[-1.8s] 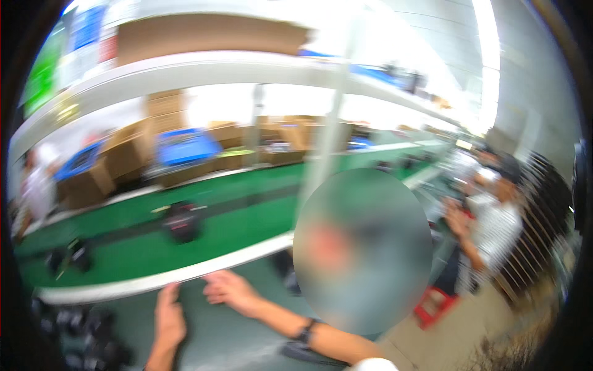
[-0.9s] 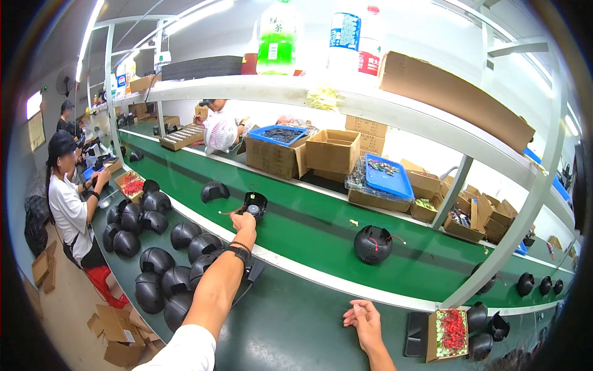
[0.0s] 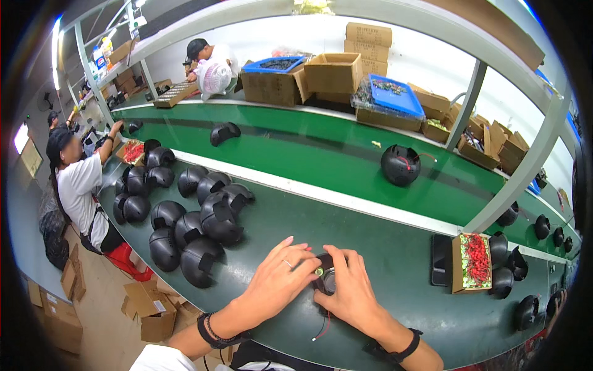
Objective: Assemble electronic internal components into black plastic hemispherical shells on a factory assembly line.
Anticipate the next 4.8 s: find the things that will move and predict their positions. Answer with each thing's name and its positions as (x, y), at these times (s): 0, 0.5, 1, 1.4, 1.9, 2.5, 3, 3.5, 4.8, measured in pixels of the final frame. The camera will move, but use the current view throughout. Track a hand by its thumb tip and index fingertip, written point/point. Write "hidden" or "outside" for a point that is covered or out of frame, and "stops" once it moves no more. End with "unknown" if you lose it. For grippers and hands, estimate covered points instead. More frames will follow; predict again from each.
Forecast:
black shell with speaker and wires: (325, 275) (316, 275) (321, 273) (325, 272) (330, 271) (332, 253) (317, 232) (275, 244) (258, 276)
left hand: (311, 276)/(315, 260) (304, 281)/(304, 273) (309, 286)/(309, 279) (307, 289)/(313, 278) (306, 286)/(311, 269) (322, 252)/(323, 222) (311, 241)/(298, 206) (264, 259)/(236, 232) (264, 257)/(260, 244)
right hand: (320, 291)/(329, 246) (317, 290)/(330, 246) (319, 285)/(339, 241) (320, 283)/(336, 239) (322, 270)/(339, 242) (327, 271)/(358, 228) (335, 255)/(336, 250) (293, 265)/(297, 269) (288, 169)/(273, 136)

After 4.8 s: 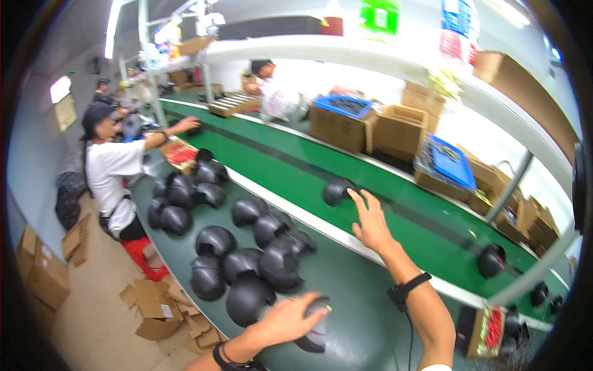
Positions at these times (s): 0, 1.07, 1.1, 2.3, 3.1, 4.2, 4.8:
black shell with speaker and wires: (313, 326) (382, 340) (384, 340) (398, 323) (400, 242) (474, 256) (474, 256)
black plastic shell cover: (338, 191) (369, 331) (371, 331) (388, 319) (399, 233) (475, 255) (475, 255)
left hand: (327, 312)/(319, 295) (357, 319)/(364, 304) (357, 318)/(364, 304) (346, 297)/(361, 302) (377, 210)/(374, 210) (389, 271)/(390, 276) (390, 272)/(388, 277)
right hand: (357, 225)/(352, 191) (371, 320)/(372, 312) (372, 321)/(373, 312) (387, 312)/(389, 302) (407, 295)/(403, 293) (384, 294)/(383, 300) (382, 296)/(382, 304)

